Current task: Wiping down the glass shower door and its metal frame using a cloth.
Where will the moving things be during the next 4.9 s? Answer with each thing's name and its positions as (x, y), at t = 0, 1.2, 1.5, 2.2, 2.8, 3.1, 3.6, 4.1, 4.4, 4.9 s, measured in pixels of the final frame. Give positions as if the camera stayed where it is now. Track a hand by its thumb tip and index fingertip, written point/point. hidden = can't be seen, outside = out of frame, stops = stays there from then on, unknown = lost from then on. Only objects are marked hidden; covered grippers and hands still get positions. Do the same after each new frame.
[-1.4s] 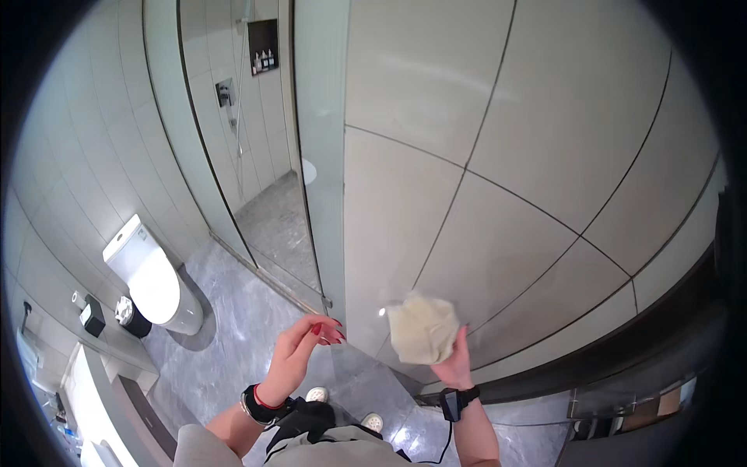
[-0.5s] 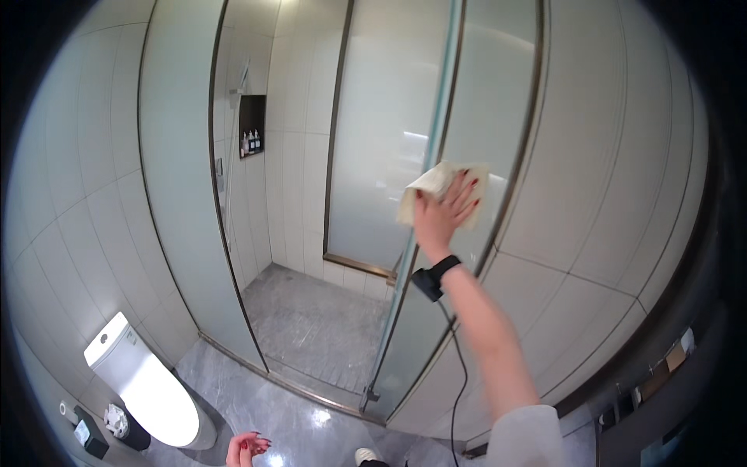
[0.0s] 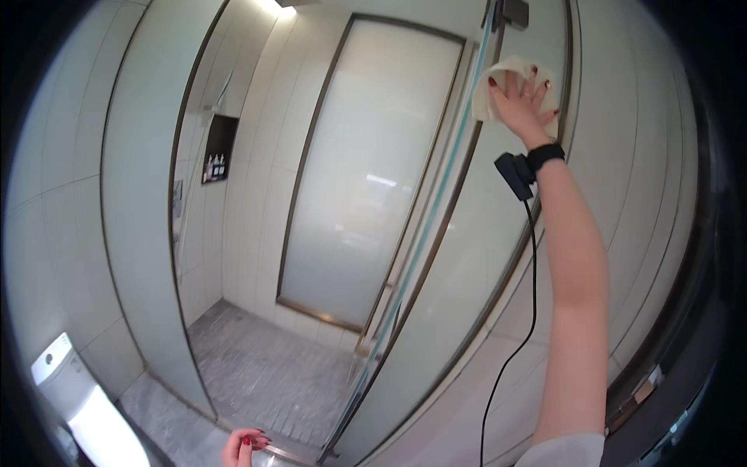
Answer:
cream cleaning cloth: (514, 96) (565, 57) (554, 81) (499, 234) (489, 242) (484, 245) (475, 251) (482, 238) (452, 301) (405, 378)
left hand: (247, 441)/(258, 436) (319, 344)/(329, 346) (316, 359)/(325, 362) (322, 377)/(332, 383) (317, 380)/(327, 384) (315, 380)/(325, 385) (315, 381)/(323, 386) (304, 378)/(314, 381) (309, 373)/(317, 378) (282, 365)/(291, 370)
right hand: (492, 89)/(513, 73) (547, 50)/(563, 40) (537, 75)/(554, 59) (477, 241)/(491, 216) (526, 90)/(537, 69) (508, 124)/(528, 95) (448, 262)/(471, 233) (459, 246)/(488, 217) (488, 153)/(525, 130) (377, 380)/(410, 367)

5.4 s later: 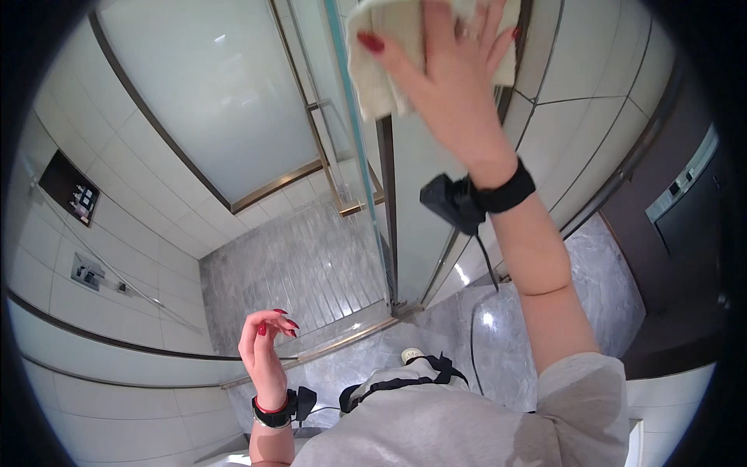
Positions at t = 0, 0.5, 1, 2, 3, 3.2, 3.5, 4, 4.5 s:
cream cleaning cloth: (414, 47) (464, 230) (420, 277) (416, 293) (421, 291) (401, 290) (419, 247) (438, 247) (447, 271)
left hand: (265, 325)/(280, 316) (279, 336)/(293, 329) (271, 347)/(284, 338) (303, 373)/(309, 364) (300, 374)/(307, 364) (285, 375)/(291, 366) (304, 334)/(314, 326) (384, 311)/(399, 293) (352, 241)/(346, 215)
right hand: (381, 54)/outside (418, 248)/(429, 229) (425, 257)/(423, 253) (408, 285)/(411, 278) (434, 277)/(424, 279) (401, 291)/(403, 286) (421, 238)/(411, 230) (493, 232)/(446, 212) (506, 255)/(449, 236)

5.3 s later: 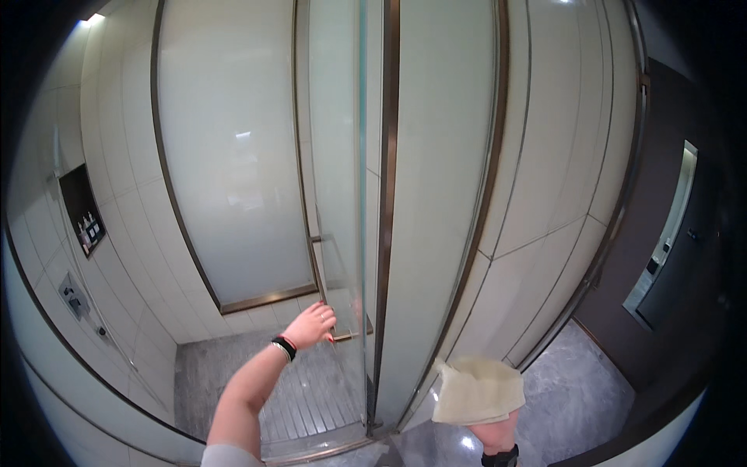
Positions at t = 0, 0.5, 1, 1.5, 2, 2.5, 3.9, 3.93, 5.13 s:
cream cleaning cloth: (444, 389) (460, 395) (457, 367) (488, 317) (462, 319) (444, 285) outside outside hidden
frosted glass shower door with bar handle: (337, 181) (333, 179) (318, 188) (300, 204) (269, 224) (236, 233) (188, 168) (187, 168) (309, 145)
left hand: (335, 341)/(332, 324) (331, 341)/(328, 327) (326, 347)/(319, 335) (326, 362)/(311, 352) (259, 374)/(250, 359) (224, 386)/(215, 387) (227, 414)/(221, 410) (228, 415)/(221, 411) (342, 409)/(337, 409)

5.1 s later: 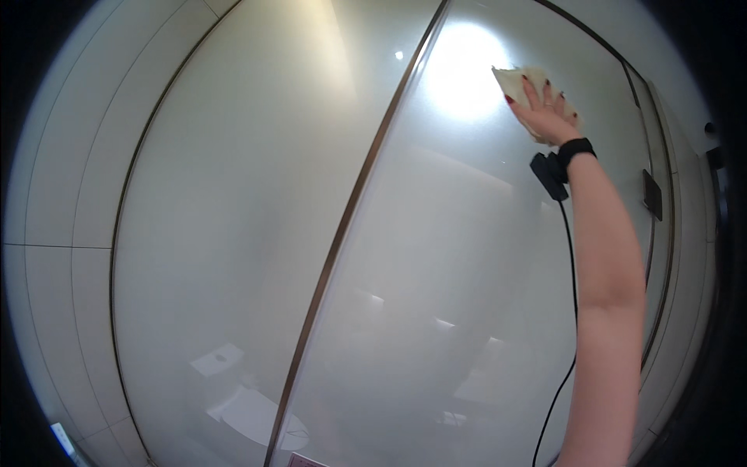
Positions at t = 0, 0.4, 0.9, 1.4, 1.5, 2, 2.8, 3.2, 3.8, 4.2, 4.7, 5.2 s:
cream cleaning cloth: (535, 99) (517, 89) (634, 183) (652, 226) (659, 221) (668, 210) (699, 273) (692, 289) (666, 249) (668, 267) (680, 312) (677, 308)
frosted glass shower door with bar handle: (473, 309) (510, 313) (515, 310) (507, 324) (523, 321) (606, 346) (637, 328) (622, 324) (611, 328) (613, 312) (608, 327) (608, 329)
left hand: outside outside outside outside outside outside (624, 458)/(622, 459) (612, 457)/(610, 459) stops
right hand: (508, 105)/(527, 82) (494, 104)/(495, 76) (625, 187)/(633, 170) (641, 225)/(650, 213) (645, 220)/(654, 207) (659, 228)/(662, 195) (694, 288)/(699, 271) (686, 295)/(691, 283) (663, 272)/(667, 242) (667, 288)/(668, 264) (673, 320)/(680, 303) (676, 312)/(675, 296)

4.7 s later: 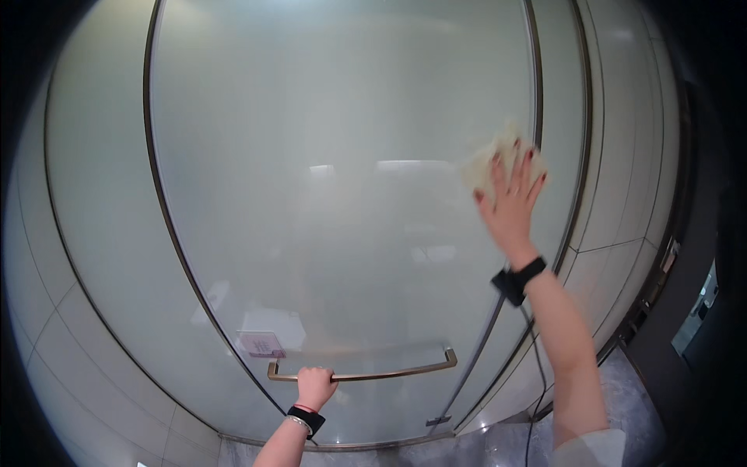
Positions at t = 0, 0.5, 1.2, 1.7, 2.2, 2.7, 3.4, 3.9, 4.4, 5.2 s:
cream cleaning cloth: (505, 167) (496, 157) (414, 329) (399, 57) (333, 192) (251, 259) (236, 44) (241, 318) (323, 338) (457, 331)
frosted glass shower door with bar handle: (350, 187) (346, 191) (356, 192) (351, 188) (345, 198) (352, 201) (344, 206) (353, 213) (355, 230) (352, 247)
right hand: (480, 182)/(497, 146) (487, 164)/(483, 128) (427, 341)/(402, 328) (377, 97)/(374, 51) (354, 209)/(326, 177) (268, 290)/(247, 270) (224, 81)/(220, 38) (258, 339)/(243, 330) (339, 355)/(316, 348) (469, 345)/(460, 342)

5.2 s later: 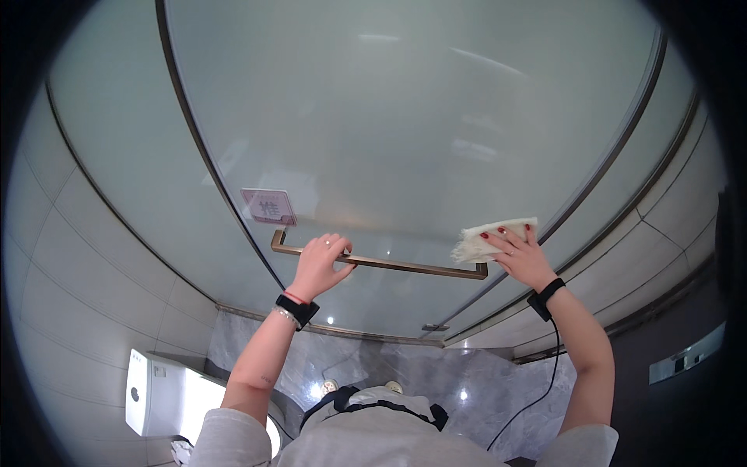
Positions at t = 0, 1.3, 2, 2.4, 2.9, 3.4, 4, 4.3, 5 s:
cream cleaning cloth: (495, 239) (513, 226) (435, 269) (418, 214) (432, 267) (447, 267) (457, 236) (462, 287) (476, 220)
frosted glass shower door with bar handle: (403, 111) (405, 122) (438, 122) (452, 123) (459, 121) (479, 114) (512, 122) (524, 127) (553, 155)
left hand: (349, 264)/(346, 253) (296, 244)/(298, 216) (256, 290)/(254, 259) (244, 323)/(240, 297) (255, 336)/(257, 321) (246, 338)/(248, 324) (242, 285)/(229, 256) (213, 270)/(187, 245) (214, 238)/(179, 232)
right hand: (502, 259)/(494, 253) (511, 248)/(507, 239) (448, 282)/(439, 267) (413, 234)/(409, 212) (438, 280)/(432, 274) (441, 276)/(439, 258) (463, 250)/(459, 231) (460, 295)/(460, 279) (471, 235)/(477, 215)

